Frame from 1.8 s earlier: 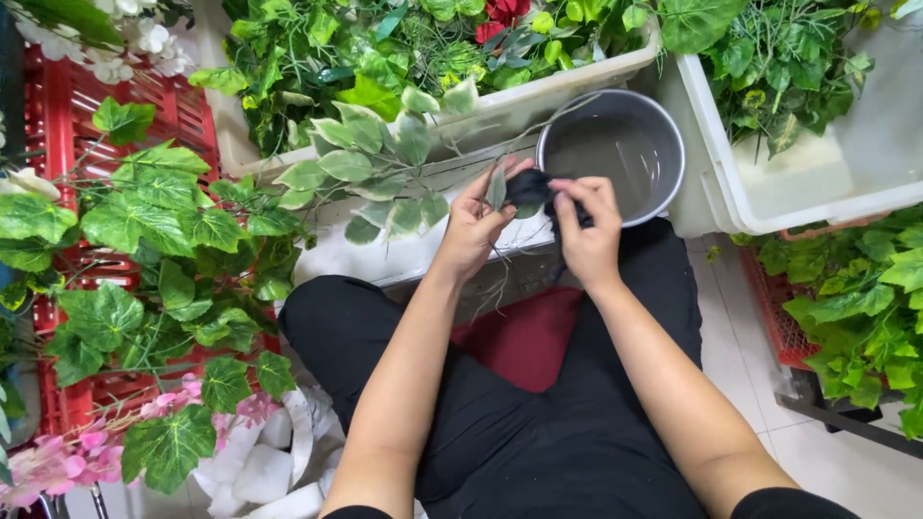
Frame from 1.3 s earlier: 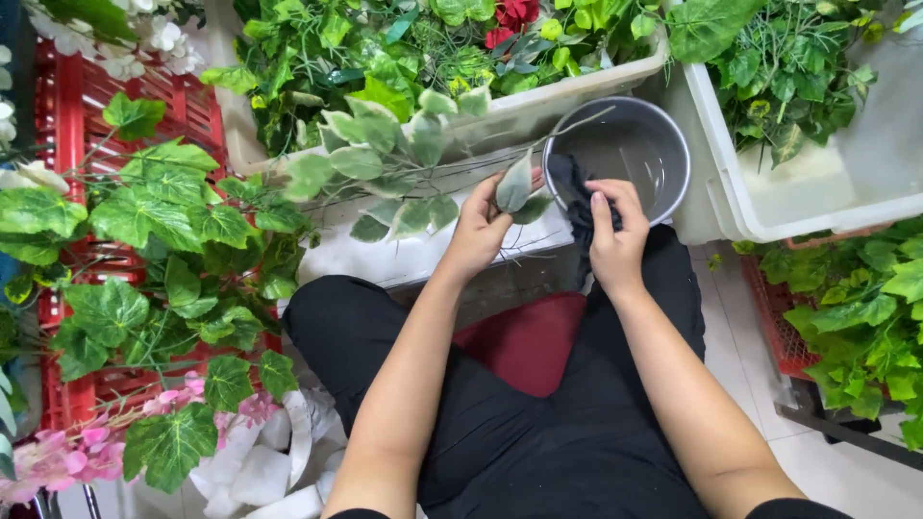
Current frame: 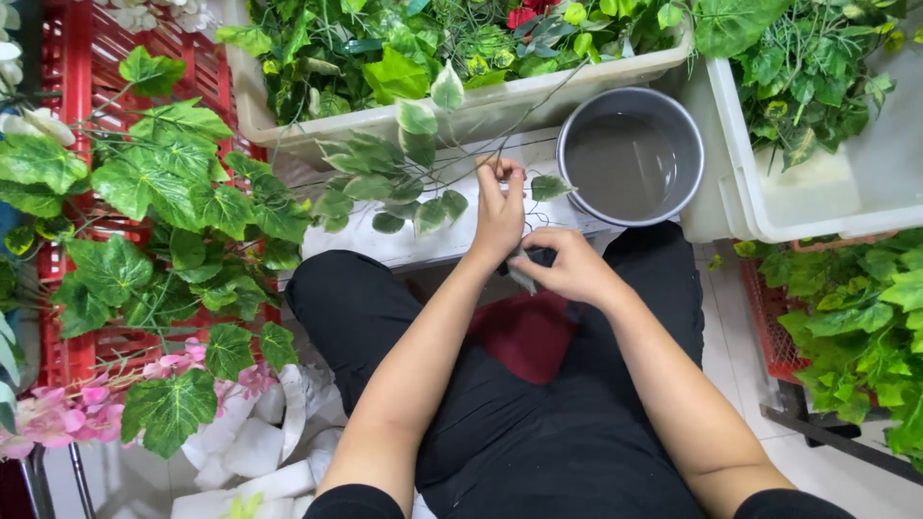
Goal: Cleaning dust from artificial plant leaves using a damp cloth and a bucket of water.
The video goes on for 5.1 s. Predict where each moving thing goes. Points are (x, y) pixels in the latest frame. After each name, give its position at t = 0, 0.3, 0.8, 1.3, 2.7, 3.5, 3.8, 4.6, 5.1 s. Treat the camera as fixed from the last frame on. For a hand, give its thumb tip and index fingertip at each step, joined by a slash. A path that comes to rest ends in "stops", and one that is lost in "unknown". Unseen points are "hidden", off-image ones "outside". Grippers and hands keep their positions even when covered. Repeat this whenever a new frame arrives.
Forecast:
variegated artificial leaf branch: (433, 170) (427, 161) (487, 130) (533, 108) (488, 108) (571, 119) (546, 122) (532, 108) (534, 117)
black cleaning cloth: (534, 259) (543, 234) (596, 210) (587, 235) (549, 237) (557, 218) (553, 222) (550, 162) (522, 169)
left hand: (515, 170)/(511, 170) (523, 167)/(521, 170) (536, 193)/(530, 210) (453, 143)/(476, 137) (498, 154)/(511, 150) (531, 178)/(523, 186) (536, 177)/(504, 176) (530, 180)/(517, 138) (523, 180)/(520, 142)
right hand: (513, 263)/(514, 258) (544, 234)/(545, 211) (584, 184)/(587, 180) (573, 213)/(577, 214) (543, 204)/(542, 205) (558, 163)/(559, 164) (558, 163)/(557, 164) (530, 161)/(551, 110) (510, 171)/(500, 159)

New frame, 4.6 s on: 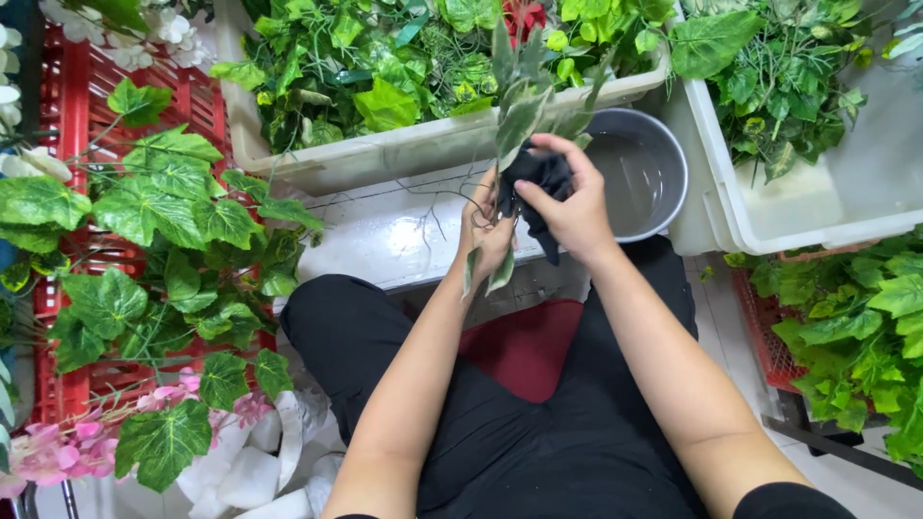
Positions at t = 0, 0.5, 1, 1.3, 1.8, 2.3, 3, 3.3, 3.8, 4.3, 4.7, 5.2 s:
variegated artificial leaf branch: (519, 133) (522, 140) (526, 139) (507, 130) (523, 148) (523, 154) (509, 130) (509, 125) (542, 127) (541, 124) (509, 133) (483, 144)
black cleaning cloth: (538, 185) (511, 192) (512, 197) (556, 176) (559, 179) (585, 149) (546, 212) (531, 196) (534, 195) (556, 180) (531, 191) (516, 213)
left hand: (520, 201)/(506, 161) (513, 201)/(510, 165) (524, 213)/(514, 159) (512, 200)/(495, 174) (526, 214)/(519, 171) (528, 218)/(527, 164) (495, 197)/(477, 150) (504, 195)/(488, 163) (515, 199)/(504, 193) (542, 270)/(535, 280) (520, 189)/(506, 190) (513, 180)/(498, 166)
right hand: (519, 184)/(537, 135) (500, 194)/(490, 184) (518, 207)/(496, 193) (573, 160)/(565, 136) (549, 158)/(546, 155) (624, 114)/(620, 105) (547, 175)/(545, 186) (515, 185)/(524, 164) (521, 179)/(524, 172) (543, 170)/(545, 168) (519, 192)/(513, 178) (492, 207)/(489, 206)

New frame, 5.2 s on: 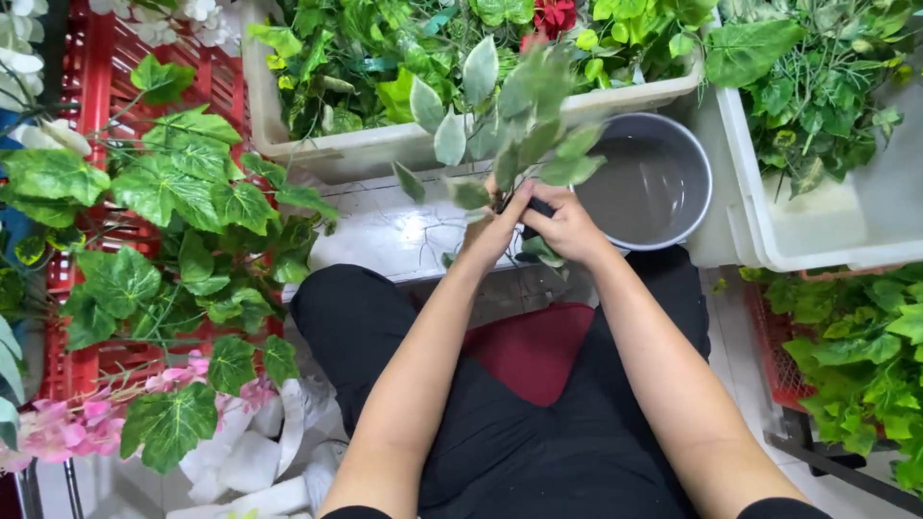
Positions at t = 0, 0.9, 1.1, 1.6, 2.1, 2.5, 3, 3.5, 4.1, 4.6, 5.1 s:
variegated artificial leaf branch: (508, 144) (489, 152) (486, 153) (492, 157) (495, 165) (505, 162) (507, 172) (518, 164) (528, 166) (540, 159) (537, 168)
black cleaning cloth: (537, 216) (543, 176) (540, 178) (621, 150) (535, 193) (534, 199) (538, 198) (569, 188) (508, 224) (515, 197) (520, 198)
left hand: (537, 182)/(521, 167) (519, 177)/(517, 166) (515, 173)/(514, 158) (518, 186)/(519, 159) (511, 190)/(531, 176) (505, 174)/(549, 171) (504, 173)/(551, 169) (514, 173)/(521, 155) (452, 165)/(511, 136) (495, 175)/(516, 146) (504, 184)/(536, 169)
right hand: (512, 208)/(510, 207) (545, 166)/(550, 139) (535, 173)/(542, 147) (646, 136)/(650, 135) (526, 195)/(518, 174) (526, 205)/(518, 193) (540, 189)/(537, 164) (564, 190)/(563, 164) (504, 235)/(495, 218) (518, 206)/(509, 180) (516, 219)/(506, 198)

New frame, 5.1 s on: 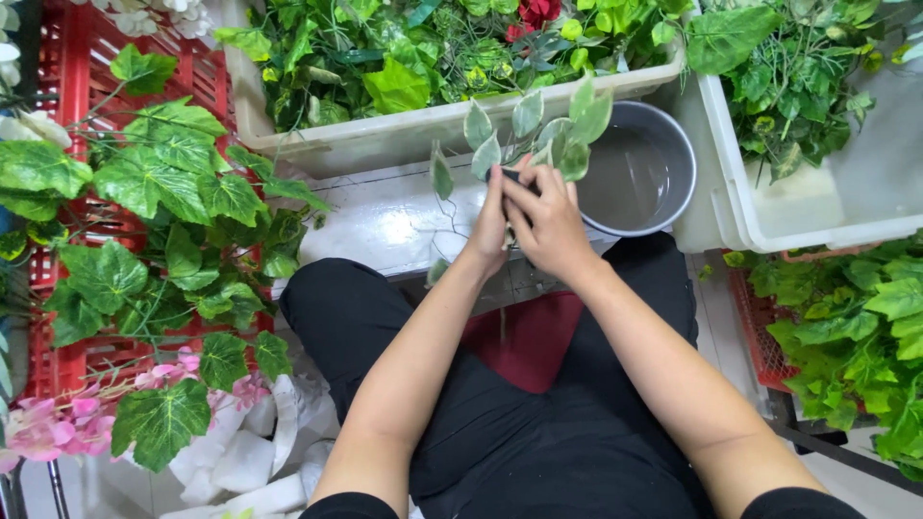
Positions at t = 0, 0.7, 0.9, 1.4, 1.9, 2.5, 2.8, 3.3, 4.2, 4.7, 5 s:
variegated artificial leaf branch: (526, 151) (510, 162) (518, 150) (518, 169) (521, 171) (541, 153) (551, 153) (558, 147) (477, 126) (462, 134) (477, 131)
black cleaning cloth: (511, 180) (545, 187) (536, 196) (571, 156) (578, 166) (542, 211) (547, 207) (568, 212) (557, 195) (579, 181) (478, 205)
left hand: (494, 168)/(525, 153) (528, 175)/(526, 154) (523, 177)/(525, 163) (525, 185)/(538, 164) (516, 177)/(526, 154) (521, 170)/(528, 146) (526, 180)/(547, 148) (515, 169)/(513, 176) (496, 156)/(479, 169) (480, 168)/(476, 182) (487, 168)/(485, 147)
right hand: (507, 202)/(497, 181) (565, 158)/(555, 130) (542, 178)/(528, 158) (574, 142)/(565, 123) (594, 126)/(583, 109) (520, 206)/(523, 189) (520, 197)/(529, 183) (551, 189)/(548, 186) (552, 174)/(554, 164) (582, 150)/(599, 127) (481, 208)/(464, 192)

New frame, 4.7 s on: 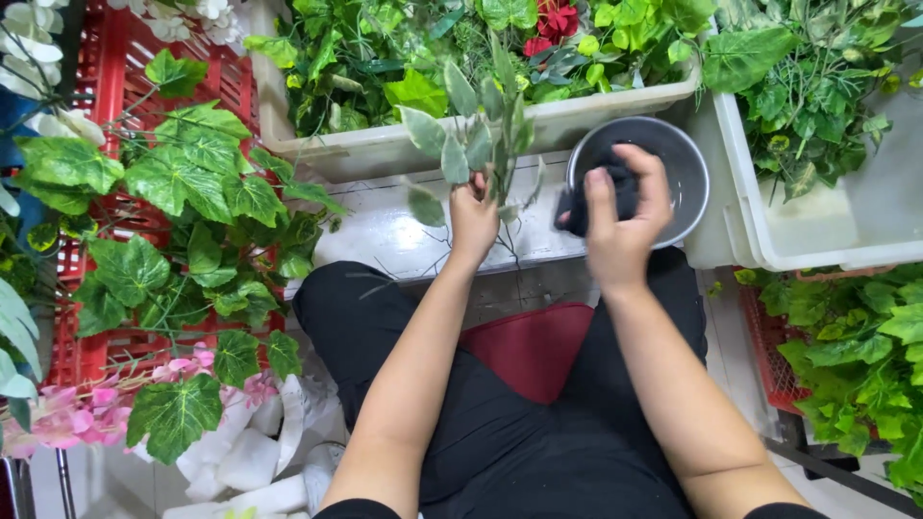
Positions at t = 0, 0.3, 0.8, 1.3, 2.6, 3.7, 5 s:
variegated artificial leaf branch: (479, 147) (493, 145) (487, 143) (499, 148) (526, 186) (532, 157) (504, 162)
black cleaning cloth: (594, 198) (493, 217) (542, 195) (542, 189) (552, 148) (548, 183) (582, 197)
left hand: (495, 181)/(490, 195) (501, 181)/(501, 161) (516, 181)/(503, 175) (490, 160)/(519, 170) (524, 195)/(528, 162) (518, 181)/(513, 142) (502, 173)/(492, 138)
right hand: (598, 168)/(616, 146) (496, 220)/(481, 204) (541, 201)/(534, 181) (544, 197)/(533, 177) (556, 158)/(552, 135) (551, 191)/(545, 182) (578, 191)/(586, 169)

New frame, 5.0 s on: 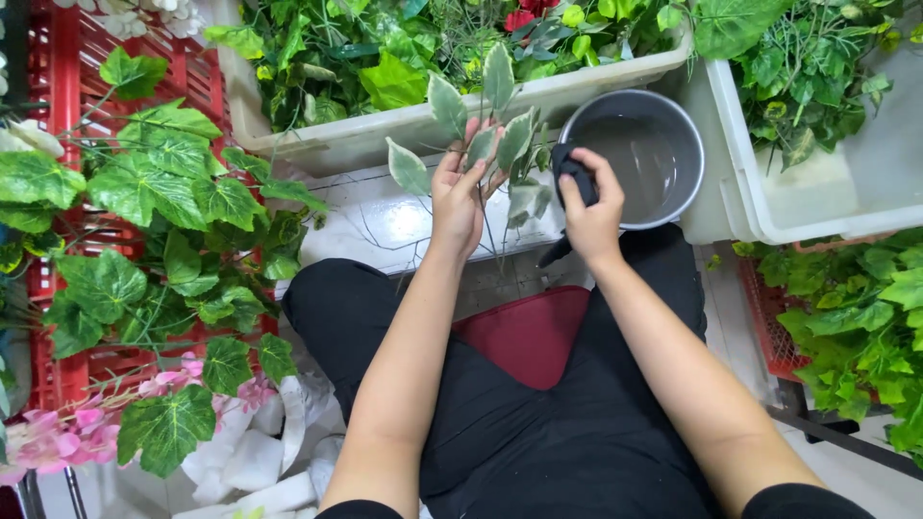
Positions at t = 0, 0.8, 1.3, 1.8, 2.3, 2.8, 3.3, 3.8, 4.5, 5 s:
variegated artificial leaf branch: (487, 148) (495, 142) (517, 142) (516, 144) (498, 132) (487, 130) (480, 132) (495, 137) (485, 140) (498, 145)
black cleaning cloth: (571, 180) (539, 199) (554, 195) (575, 184) (548, 187) (538, 218) (573, 175) (555, 205) (559, 155) (540, 131)
left hand: (487, 160)/(474, 123) (480, 152)/(459, 132) (507, 170)/(502, 155) (499, 165)/(503, 166) (503, 160)/(497, 156) (501, 155)/(502, 154) (493, 156)/(491, 158) (504, 163)/(498, 168) (497, 167)/(498, 150) (507, 174)/(511, 172)
right hand: (566, 175)/(574, 150) (519, 196)/(575, 146) (528, 189)/(570, 142) (568, 166)/(598, 146) (519, 182)/(540, 158) (534, 179)/(529, 160) (592, 139)/(576, 133) (546, 160)/(542, 151) (559, 146)/(554, 136) (543, 120)/(535, 108)

